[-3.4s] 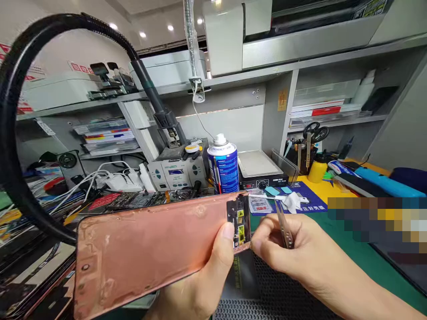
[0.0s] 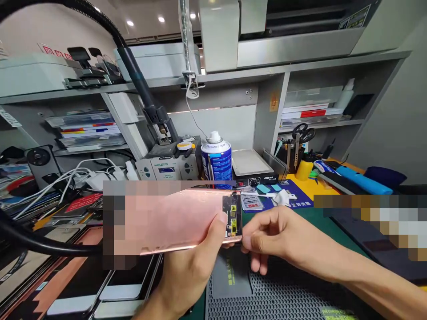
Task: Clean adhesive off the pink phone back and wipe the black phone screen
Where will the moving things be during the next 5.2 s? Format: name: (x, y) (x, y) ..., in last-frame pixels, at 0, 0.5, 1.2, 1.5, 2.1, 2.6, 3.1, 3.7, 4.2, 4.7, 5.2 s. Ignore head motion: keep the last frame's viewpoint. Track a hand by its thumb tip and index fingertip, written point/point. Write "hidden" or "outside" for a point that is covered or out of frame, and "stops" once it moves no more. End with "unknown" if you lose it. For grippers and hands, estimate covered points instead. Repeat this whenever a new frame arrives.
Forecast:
pink phone panel: (177, 220) (177, 231) (183, 229) (183, 227) (186, 226) (185, 227) (184, 227) (186, 226) (186, 227) (187, 226) (189, 223)
left hand: (222, 218)/(229, 238) (225, 222)/(222, 233) (228, 225)/(228, 229) (227, 222)/(227, 230) (228, 222)/(226, 231) (228, 223)/(227, 231) (227, 222)/(226, 232) (230, 223)/(228, 232) (229, 224)/(230, 233) (230, 225)/(232, 233) (229, 223)/(234, 233)
right hand: (242, 241)/(245, 253) (249, 250)/(253, 264) (253, 254)/(258, 260) (252, 258)/(257, 263) (255, 266)/(260, 264) (256, 264)/(261, 264) (254, 260)/(259, 265) (253, 261)/(258, 263) (256, 263)/(260, 261) (263, 270)/(262, 264) (258, 263)/(257, 260)

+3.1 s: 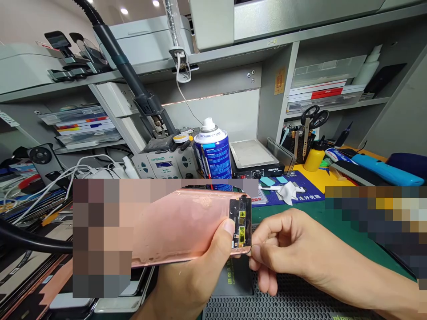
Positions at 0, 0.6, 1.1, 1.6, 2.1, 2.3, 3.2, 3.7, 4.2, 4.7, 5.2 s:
left hand: (222, 221)/(223, 230) (225, 222)/(225, 231) (225, 222)/(227, 231) (226, 224)/(229, 231) (224, 222)/(230, 233) (226, 222)/(232, 230) (226, 223)/(231, 234) (225, 221)/(230, 235) (226, 222)/(229, 230) (229, 225)/(227, 234) (226, 221)/(233, 238)
right hand: (253, 263)/(258, 270) (252, 265)/(258, 267) (256, 266)/(259, 265) (264, 273)/(262, 268) (257, 266)/(257, 263) (253, 260)/(257, 265) (261, 270)/(261, 265) (260, 269)/(260, 264) (258, 264)/(260, 264) (252, 262)/(258, 266) (260, 270)/(264, 268)

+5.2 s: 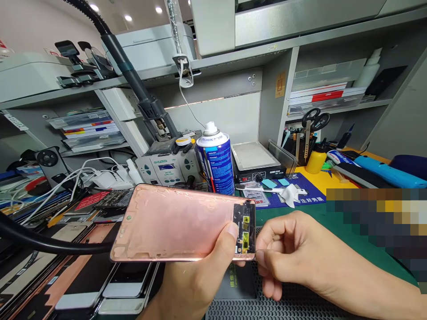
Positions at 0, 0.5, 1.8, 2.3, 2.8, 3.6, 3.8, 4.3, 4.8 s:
pink phone panel: (185, 224) (185, 225) (205, 214) hidden hidden (197, 221) (199, 218) (190, 226) (193, 225)
left hand: (229, 223)/(236, 240) (227, 223)/(232, 234) (231, 223)/(221, 242) unknown

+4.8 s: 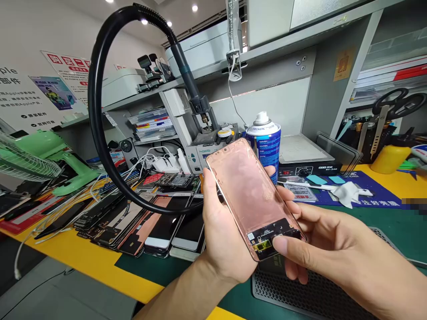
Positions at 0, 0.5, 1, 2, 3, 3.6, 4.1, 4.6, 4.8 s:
pink phone panel: (254, 198) (243, 197) stops
left hand: (208, 170)/(272, 167) (196, 173)/(257, 168) (196, 176)/(254, 168) (206, 172)/(256, 170) stops
right hand: (265, 242)/(273, 245) (251, 268)/(262, 272) (253, 268)/(265, 276) (257, 276)/(267, 281) (251, 269)/(263, 276) (257, 275)/(268, 279) (261, 278)/(267, 280) (257, 277)/(269, 284) (259, 279)/(270, 289)

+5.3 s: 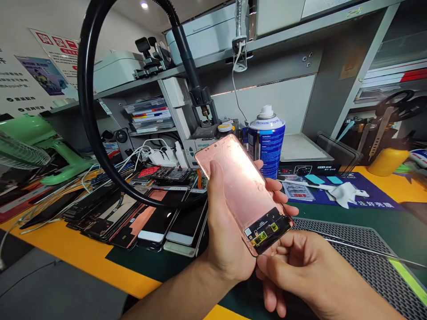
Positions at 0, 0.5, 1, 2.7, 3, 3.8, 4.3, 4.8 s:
pink phone panel: (242, 194) (243, 194) (242, 195) (237, 188) (233, 190) (234, 186) (226, 186) (231, 190)
metal tweezers: (356, 246) (356, 246) (356, 246) hidden hidden (347, 249) hidden hidden
left hand: (209, 165)/(260, 166) (209, 166)/(259, 167) (209, 165)/(259, 167) (222, 160)/(248, 172) (219, 161)/(244, 175) (223, 158)/(256, 162) (211, 157)/(244, 160) (211, 159)/(244, 161)
right hand: (254, 275)/(268, 287) (253, 272)/(267, 286) (253, 271)/(265, 282) outside outside (377, 251)/(360, 260) (378, 211)/(356, 219) (376, 223)/(343, 233)

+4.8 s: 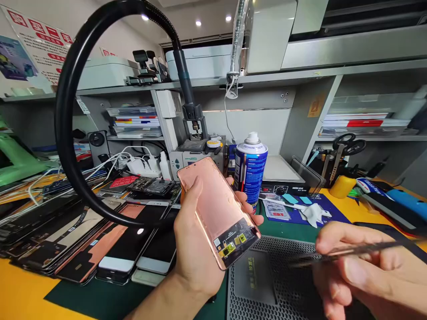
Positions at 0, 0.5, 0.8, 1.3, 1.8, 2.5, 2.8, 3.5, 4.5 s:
pink phone panel: (218, 212) (228, 220) (232, 222) stops
metal tweezers: (347, 252) (333, 234) (330, 232) (328, 231) (324, 231) (316, 237) (322, 232) (352, 229) (357, 229)
left hand: (200, 179)/(231, 182) (211, 183)/(241, 186) (215, 187)/(245, 189) (216, 187)/(246, 192) (215, 189)/(243, 190) (215, 190)/(241, 191) (225, 194)/(250, 191) (243, 209)/(258, 201) (242, 206)/(256, 200)
right hand: (338, 247)/(314, 256) (316, 235)/(306, 249) (312, 230)/(300, 244) (312, 230)/(302, 246) (305, 229)/(303, 246) (285, 234)/(282, 251) (290, 229)/(285, 245) (295, 221)/(292, 241) (298, 218)/(291, 238)

